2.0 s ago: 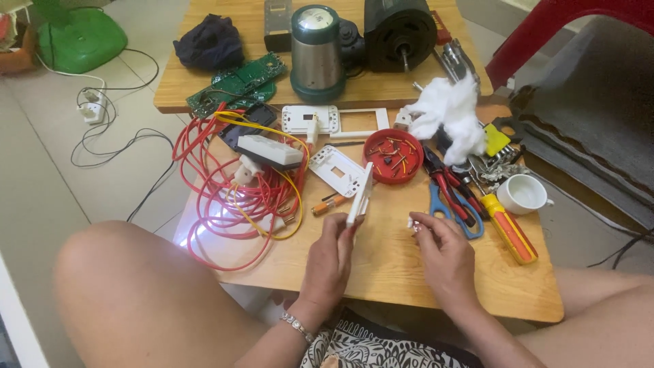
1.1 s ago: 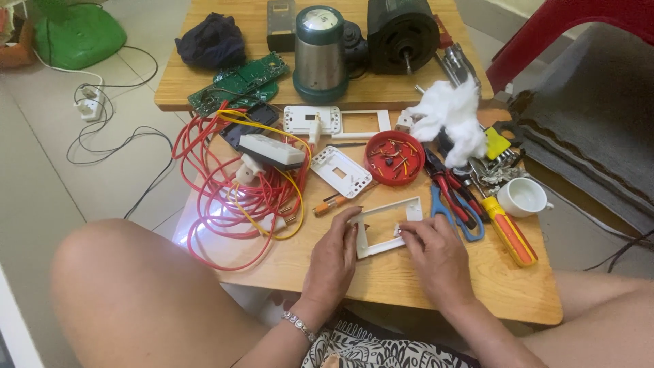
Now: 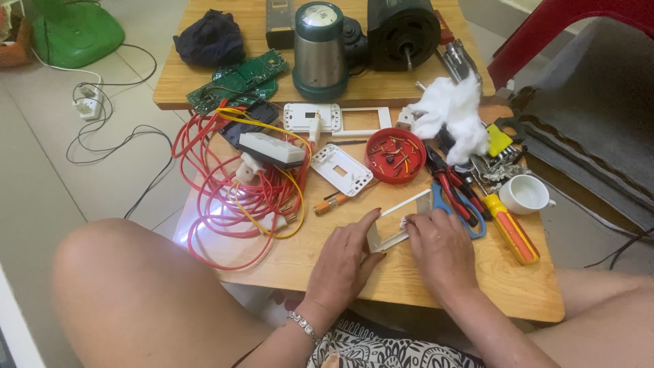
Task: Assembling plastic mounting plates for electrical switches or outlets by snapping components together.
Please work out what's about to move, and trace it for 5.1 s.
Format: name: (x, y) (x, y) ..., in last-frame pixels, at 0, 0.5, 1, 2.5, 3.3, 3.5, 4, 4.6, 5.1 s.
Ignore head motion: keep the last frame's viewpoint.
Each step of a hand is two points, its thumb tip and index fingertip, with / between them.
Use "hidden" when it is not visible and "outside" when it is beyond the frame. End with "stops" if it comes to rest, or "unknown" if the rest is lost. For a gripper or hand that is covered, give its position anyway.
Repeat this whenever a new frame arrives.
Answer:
right hand: (409, 226)/(411, 222) (393, 239)/(390, 233) (402, 230)/(403, 236) (392, 237)/(391, 241) (394, 234)/(398, 243) (389, 235)/(395, 243) (388, 232)/(386, 241) (389, 237)/(382, 243) (390, 236)/(376, 237)

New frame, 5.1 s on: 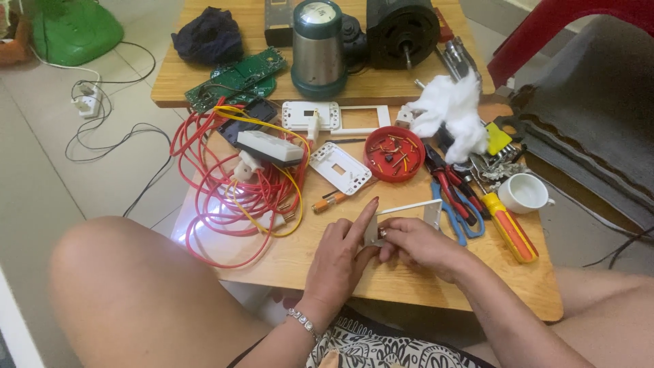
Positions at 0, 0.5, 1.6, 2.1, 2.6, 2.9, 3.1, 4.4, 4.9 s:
white rectangular cover frame: (403, 222) (406, 221) (404, 225) (404, 220) (392, 210) stops
left hand: (375, 251)/(377, 201) (377, 251)/(381, 203) (373, 253)/(375, 204) (375, 253)/(376, 206) (375, 248)/(356, 196) (376, 250)/(357, 199) (380, 253)/(358, 201) (377, 254)/(362, 203) (377, 257)/(361, 205)
right hand: (389, 235)/(375, 235) (383, 234)/(379, 234) (387, 226)/(381, 223) (383, 224)/(384, 217) (373, 224)/(373, 213) (373, 217)/(369, 209) (373, 221)/(368, 209) (383, 231)/(381, 225) (376, 227)/(373, 222)

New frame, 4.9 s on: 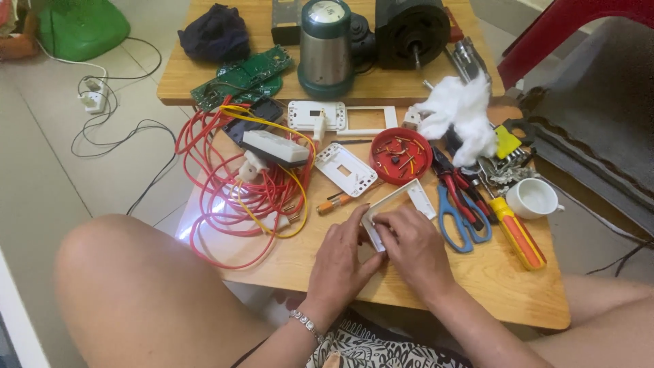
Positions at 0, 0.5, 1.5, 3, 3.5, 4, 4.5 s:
left hand: (380, 258)/(365, 205) (380, 256)/(364, 203) (377, 253)/(367, 200) (375, 251)/(366, 203) (379, 252)/(367, 203) (383, 254)/(371, 205) (371, 239)/(366, 204)
right hand: (380, 228)/(377, 222) (384, 234)/(383, 227) (392, 243)/(392, 238) (375, 231)/(370, 221) (381, 241)/(380, 236) (388, 241)/(385, 239) (388, 246)/(389, 243)

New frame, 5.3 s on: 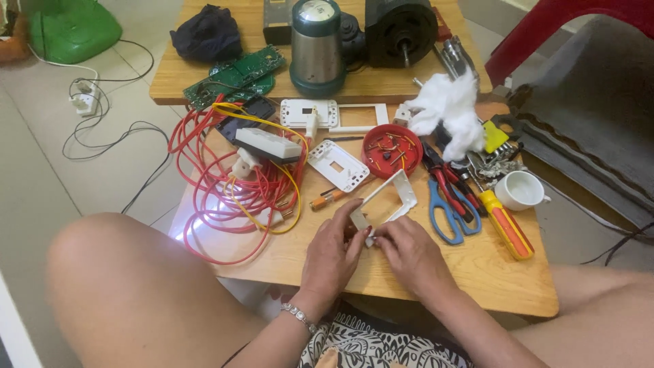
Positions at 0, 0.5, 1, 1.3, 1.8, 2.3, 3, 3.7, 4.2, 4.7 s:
white rectangular cover frame: (383, 208) (358, 181) (394, 207) (386, 213) (384, 212) (385, 207) (379, 212) (376, 211) (367, 209) (342, 191)
white mounting plate with small slot: (337, 166) (337, 166) (337, 166) (337, 166) (343, 167) (344, 163) (373, 217) (381, 208) (382, 205) (396, 192)
left hand: (367, 234)/(359, 201) (354, 215)/(339, 182) (396, 251)/(385, 207) (366, 212)/(355, 179) (352, 195)/(351, 183) (322, 149)/(323, 147) (358, 185)/(353, 181) (357, 181)/(353, 167) (367, 203)/(352, 184) (327, 186)/(324, 173)
right hand: (379, 242)/(378, 239) (398, 220)/(392, 210) (394, 215)/(396, 213) (395, 231)/(400, 241) (399, 231)/(399, 239) (396, 226)/(397, 229) (398, 226)/(394, 211) (388, 225)/(394, 220) (391, 217)/(395, 216) (410, 208)/(411, 211)

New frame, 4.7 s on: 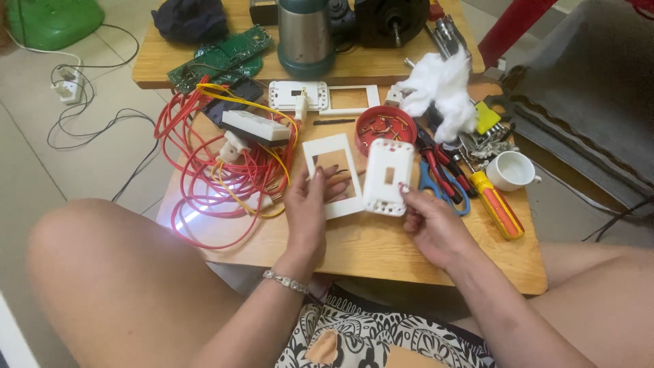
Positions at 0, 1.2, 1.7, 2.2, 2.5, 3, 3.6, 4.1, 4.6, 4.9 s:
white rectangular cover frame: (333, 177) (363, 189) (352, 202) (349, 203) (339, 193) (365, 194) (362, 202) (360, 203) (363, 170) (392, 192)
white mounting plate with small slot: (388, 177) (364, 192) (352, 205) (349, 204) (339, 193) (364, 194) (361, 202) (360, 203) (363, 172) (390, 189)
left hand: (318, 172)/(315, 159) (348, 165)/(351, 164) (354, 167)/(347, 158) (350, 167)/(341, 170) (328, 159)/(322, 168) (347, 183)/(335, 177) (339, 180)/(339, 184) (339, 178)/(340, 179) (354, 177)/(350, 162) (398, 223)/(388, 194)
right hand: (403, 193)/(403, 196) (382, 199)/(377, 201) (375, 212)/(370, 212) (373, 211)/(369, 217) (373, 213)/(372, 217) (404, 188)/(402, 187) (391, 191)/(393, 195) (387, 194)/(389, 198) (409, 177)/(400, 187) (407, 176)/(411, 194)

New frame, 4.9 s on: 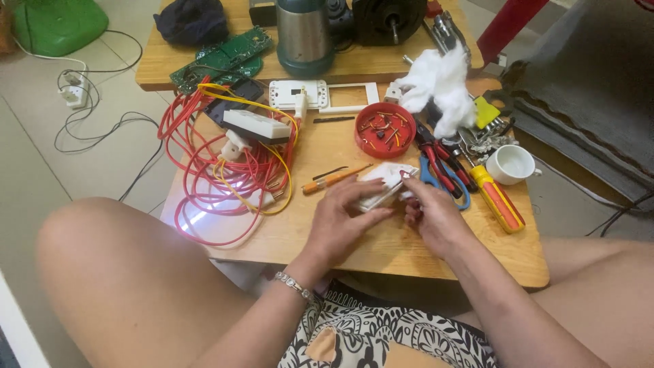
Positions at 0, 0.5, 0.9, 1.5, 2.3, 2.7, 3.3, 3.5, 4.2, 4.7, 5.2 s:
white rectangular cover frame: (388, 187) (378, 181) (387, 190) (389, 178) (392, 168) (368, 175) (373, 179) stops
white mounting plate with small slot: (386, 184) (374, 182) (374, 177) (367, 192) (322, 171) stops
small white cotton wad: hidden hidden hidden (406, 197) (416, 189) (412, 184) hidden hidden hidden hidden hidden
left hand: (394, 217)/(384, 189) (385, 206)/(361, 166) (368, 178)/(365, 190) (369, 213)/(368, 201) (338, 184)/(336, 160) (356, 196)/(345, 176) (348, 190)/(344, 165) stops
right hand: (403, 171)/(407, 188) (398, 184)/(397, 198) (398, 187)/(394, 197) (404, 180)/(406, 190) (417, 176)/(405, 172) (410, 183)/(419, 182) (403, 183)/(403, 178) (398, 186)/(400, 183) (384, 198)/(384, 199) (376, 207)/(377, 206) (378, 205)/(378, 203)

